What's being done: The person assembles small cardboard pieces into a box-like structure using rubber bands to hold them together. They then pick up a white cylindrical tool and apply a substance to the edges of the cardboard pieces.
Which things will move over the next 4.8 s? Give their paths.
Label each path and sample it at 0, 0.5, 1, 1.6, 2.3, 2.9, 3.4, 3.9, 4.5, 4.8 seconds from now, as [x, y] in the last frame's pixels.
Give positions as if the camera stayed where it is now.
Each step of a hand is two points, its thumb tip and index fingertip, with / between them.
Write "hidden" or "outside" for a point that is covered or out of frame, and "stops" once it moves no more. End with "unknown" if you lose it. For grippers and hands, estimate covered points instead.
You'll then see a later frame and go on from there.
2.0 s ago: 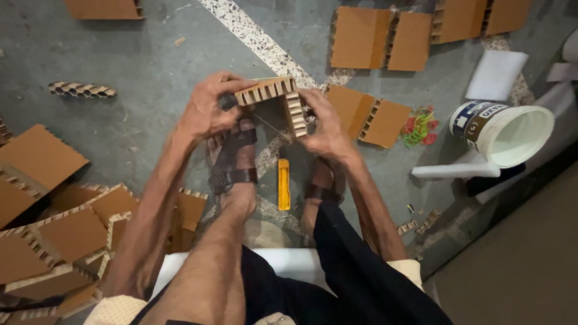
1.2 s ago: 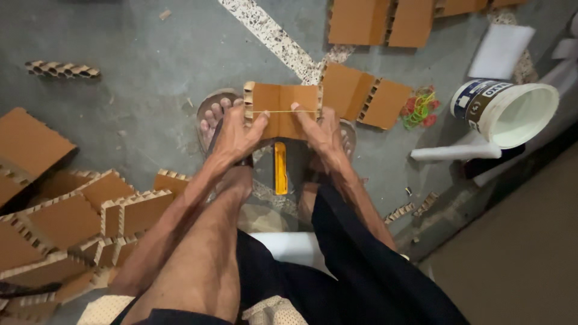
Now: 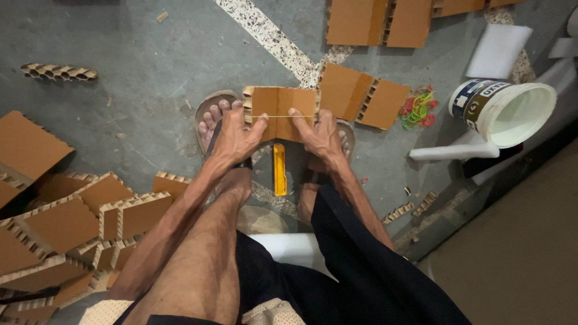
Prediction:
folded honeycomb cardboard piece: hidden hidden hidden hidden outside [257, 82] [261, 77] [262, 74] [261, 72] [253, 74]
left hand: [263, 118]/[250, 106] [262, 117]/[255, 111] [262, 118]/[251, 111] [266, 119]/[260, 109] [42, 9]/outside [210, 99]/[220, 79] [237, 86]/[242, 57] [288, 89]/[261, 54] [287, 87]/[267, 58] [281, 87]/[256, 57]
right hand: [294, 112]/[296, 121] [292, 111]/[296, 119] [293, 112]/[296, 122] [294, 113]/[298, 125] [449, 40]/[438, 39] [301, 91]/[289, 72] [275, 104]/[286, 71] [293, 84]/[284, 58] [429, 118]/[437, 114] [444, 118]/[448, 114]

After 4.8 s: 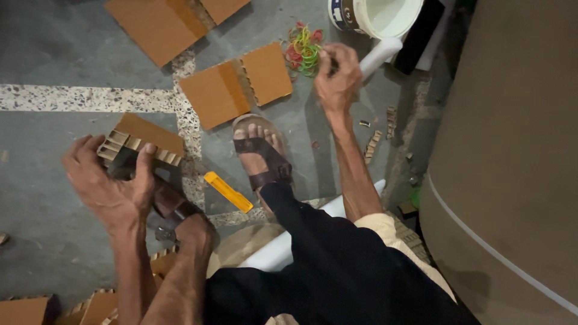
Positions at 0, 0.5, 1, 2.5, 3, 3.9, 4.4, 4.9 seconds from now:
folded honeycomb cardboard piece: [140, 142] [150, 141] [150, 141] [189, 145] [192, 150] [176, 140] hidden hidden
folded honeycomb cardboard piece: [237, 86] [237, 86] [237, 86] [237, 86] [237, 86] [237, 86] [237, 86] [218, 126]
yellow rubber band: [320, 53] [208, 139] [146, 217] [164, 170] [161, 171] [150, 154] hidden hidden
left hand: [148, 153]/[104, 147] [143, 170]/[55, 164] [122, 221]/[117, 207] [139, 165]/[126, 157] [152, 185]/[135, 169] [158, 190]/[131, 170] [172, 185]/[149, 161] [177, 190]/[104, 149]
right hand: [327, 54]/[327, 48] [220, 131]/[214, 129] [187, 198]/[174, 204] [176, 171]/[183, 147] [184, 163]/[199, 147] [176, 143]/[194, 140] [257, 74]/[240, 35] [249, 113]/[241, 97]

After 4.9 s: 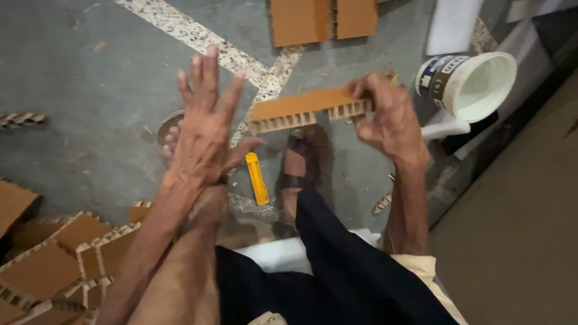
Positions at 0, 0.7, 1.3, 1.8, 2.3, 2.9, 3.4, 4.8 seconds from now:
folded honeycomb cardboard piece: [312, 108] [237, 100] [234, 96] [243, 93] [238, 95] [223, 100] [223, 100] [245, 104]
yellow rubber band: hidden [349, 112] [349, 112] [349, 112] [313, 118] [248, 138] [223, 137] [239, 126]
left hand: [263, 142]/[240, 75] [212, 112]/[208, 92] [244, 112]/[214, 82] [252, 108]/[222, 79] [248, 115]/[210, 69] [216, 146]/[228, 129] [172, 121]/[196, 68] [223, 110]/[193, 60]
right hand: [355, 110]/[360, 93] [252, 134]/[257, 95] [265, 114]/[243, 89] [347, 118]/[352, 114] [322, 125]/[322, 125] [291, 134]/[282, 141] [258, 145]/[255, 76] [255, 123]/[265, 116]

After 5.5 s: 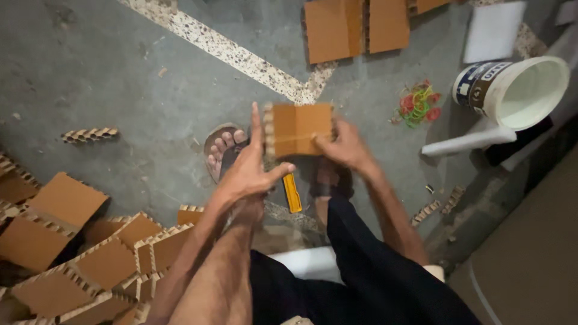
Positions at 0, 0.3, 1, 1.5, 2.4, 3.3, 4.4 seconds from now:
folded honeycomb cardboard piece: [356, 28] [356, 28] [346, 26] [301, 124] [273, 119] [272, 114] [279, 117]
left hand: [287, 158]/[248, 101] [261, 132]/[232, 92] [281, 137]/[262, 98] [263, 142]/[259, 127] [282, 133]/[247, 104] [283, 122]/[243, 94] [292, 126]/[238, 82]
right hand: [314, 134]/[319, 118] [470, 49]/[458, 47] [362, 36]/[392, 30] [344, 138]/[346, 114] [306, 151]/[287, 115] [411, 119]/[420, 110] [363, 138]/[360, 135]

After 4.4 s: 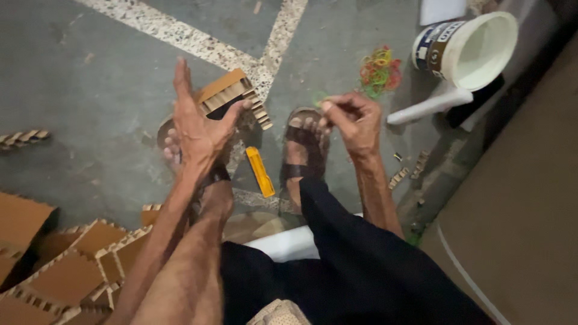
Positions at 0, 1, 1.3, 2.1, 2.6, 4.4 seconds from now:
green rubber band: [319, 99] [234, 135] [213, 81] [244, 104] [244, 102] hidden
left hand: [250, 102]/[179, 59] [177, 126]/[181, 70] [201, 113]/[201, 88] [228, 120]/[214, 99] [229, 119]/[215, 100] outside
right hand: [328, 106]/[325, 104] [278, 135]/[274, 78] [263, 129]/[248, 85] [255, 107]/[265, 109] [256, 109]/[265, 107] [248, 68]/[230, 29]

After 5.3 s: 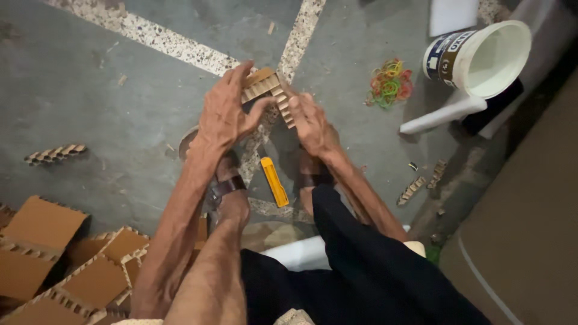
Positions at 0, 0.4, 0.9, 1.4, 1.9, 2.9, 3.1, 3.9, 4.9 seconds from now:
folded honeycomb cardboard piece: [268, 90] [274, 90] [273, 87] [269, 87] [275, 92] [275, 92] [276, 93] [288, 104] hidden
yellow-green rubber band: hidden hidden hidden [399, 98] [317, 129] [265, 129] [266, 120] [287, 108] hidden
left hand: [268, 102]/[247, 63] [283, 102]/[252, 59] [285, 102]/[255, 57] [282, 102]/[251, 58] [310, 140]/[292, 93] [220, 117]/[235, 79] [239, 109]/[246, 83] [268, 111]/[259, 99] [275, 135]/[270, 114]
right hand: [292, 100]/[286, 81] [301, 92]/[283, 75] [391, 97]/[398, 90] [399, 99]/[405, 89] [322, 129]/[329, 105] [299, 127]/[290, 71] [293, 126]/[295, 80] [303, 107]/[303, 118] outside

